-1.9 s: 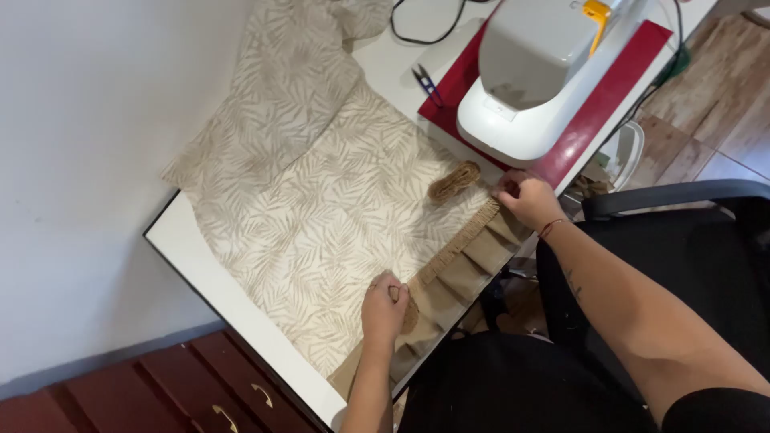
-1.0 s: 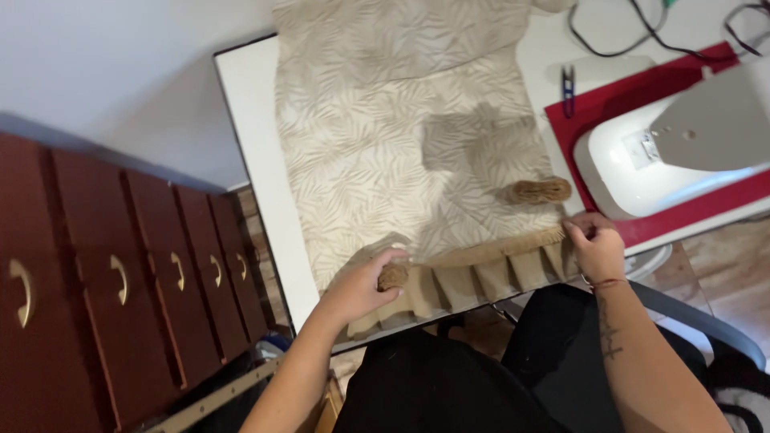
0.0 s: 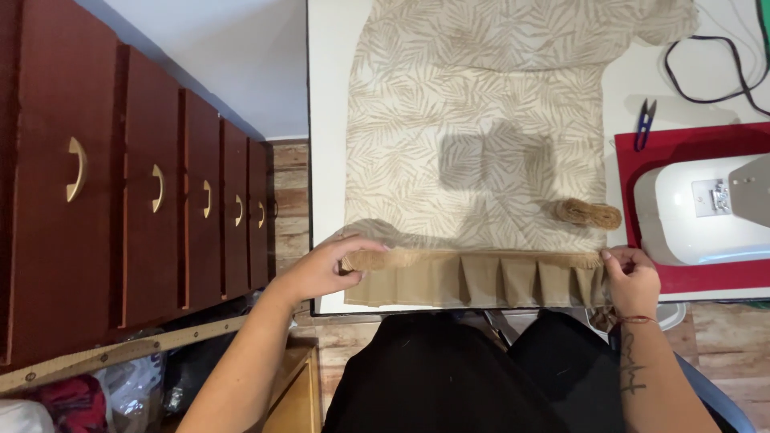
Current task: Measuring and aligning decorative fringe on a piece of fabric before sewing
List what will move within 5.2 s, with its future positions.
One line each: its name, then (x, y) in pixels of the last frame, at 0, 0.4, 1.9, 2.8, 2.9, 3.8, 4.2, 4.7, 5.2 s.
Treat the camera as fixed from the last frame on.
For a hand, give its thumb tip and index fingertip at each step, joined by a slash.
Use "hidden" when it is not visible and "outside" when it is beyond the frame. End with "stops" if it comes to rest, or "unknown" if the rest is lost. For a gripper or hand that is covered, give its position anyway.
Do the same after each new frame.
left hand: (357, 274)/(389, 251) (344, 287)/(367, 271) (320, 263)/(333, 264) (348, 248)/(335, 259) (346, 248)/(334, 258) (345, 250)/(329, 261) stops

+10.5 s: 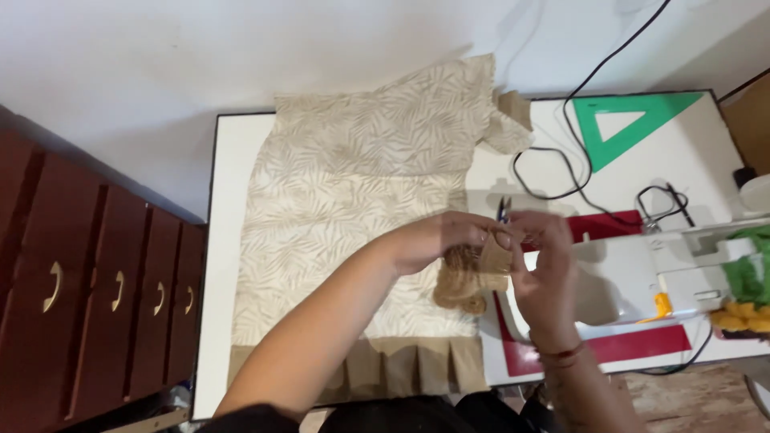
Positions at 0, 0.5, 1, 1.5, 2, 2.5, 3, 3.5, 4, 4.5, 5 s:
tan fringe trim: (469, 272) (547, 166) (500, 180) stops
burlap ribbon roll with white lace: (463, 301) (440, 302) (473, 275) (334, 284) (253, 328) (271, 335) (306, 316) (318, 345) (326, 314) (323, 320) (337, 329)
left hand: (494, 237)/(514, 235) (560, 149)/(558, 150) (479, 195)/(486, 186) (336, 326)/(343, 269) (240, 383)/(234, 290) (239, 395)/(250, 293) (282, 359)/(282, 312) (288, 389)/(310, 319) (306, 328)/(332, 295) (307, 326)/(330, 291) (330, 328)/(348, 302)
right hand: (501, 234)/(511, 229) (437, 316)/(447, 280) (477, 279)/(477, 252) (387, 303)/(389, 296) (258, 359)/(259, 355) (272, 379)/(275, 372) (320, 365)/(323, 339) (384, 306)/(398, 329) (479, 242)/(487, 240) (495, 228)/(507, 227) (381, 283)/(369, 293)

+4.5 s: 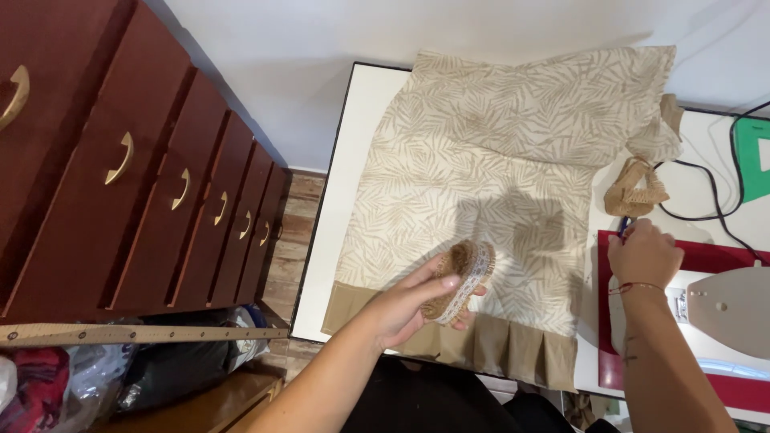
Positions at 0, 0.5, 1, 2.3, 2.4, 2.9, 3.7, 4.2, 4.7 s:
burlap ribbon roll with white lace: (460, 281) (467, 294) (447, 291) (454, 315) (453, 314) (464, 313) (461, 309) (460, 309) (454, 307)
left hand: (456, 282)/(470, 255) (473, 290)/(479, 271) (467, 288)/(467, 267) (397, 324)/(433, 317) (398, 322)/(432, 319) (378, 301)/(434, 305) (376, 297)/(428, 299) (374, 293)/(418, 297) (370, 297)/(407, 299)
right hand: (617, 238)/(631, 240) (509, 262)/(488, 269) (496, 288)/(496, 282) (559, 327)/(558, 330) (561, 328)/(556, 329) (558, 324)/(560, 330) (567, 332)/(565, 334) (565, 331)/(571, 336) (566, 332)/(573, 334)

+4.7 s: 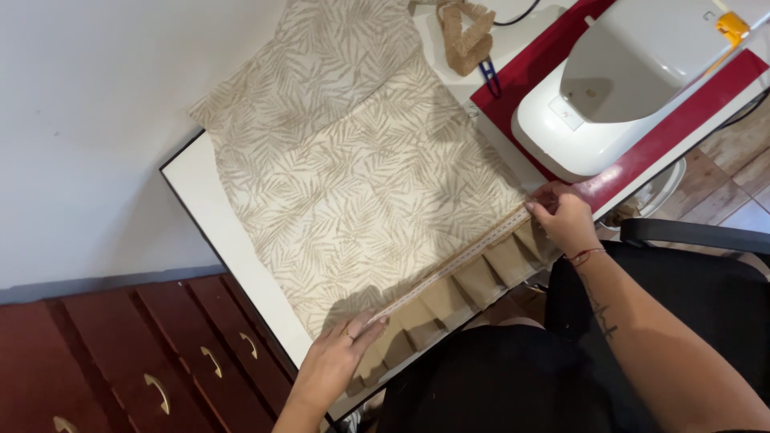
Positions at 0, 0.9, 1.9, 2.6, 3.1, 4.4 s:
burlap ribbon roll with white lace: (427, 280) (424, 283) (405, 297) (412, 292) (410, 287) (409, 285)
left hand: (356, 346)/(382, 320) (363, 359)/(369, 338) (299, 386)/(307, 370) (296, 376)/(324, 347) (288, 374)/(322, 344) (290, 372)/(322, 345)

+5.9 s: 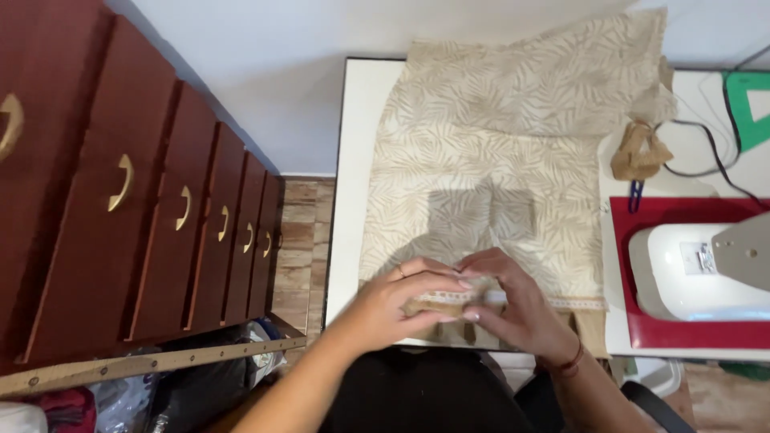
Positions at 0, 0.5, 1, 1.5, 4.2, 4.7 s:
burlap ribbon roll with white lace: (445, 301) (494, 300) (515, 262) (489, 254) (442, 253) hidden
left hand: (451, 320)/(462, 289) (507, 329)/(496, 271) (541, 279)/(529, 241) (464, 234)/(518, 237) (409, 244)/(468, 238) (448, 312)/(481, 241)
right hand: (462, 313)/(466, 270) (514, 308)/(521, 287) (565, 289)/(564, 259) (517, 292)/(511, 282) unknown

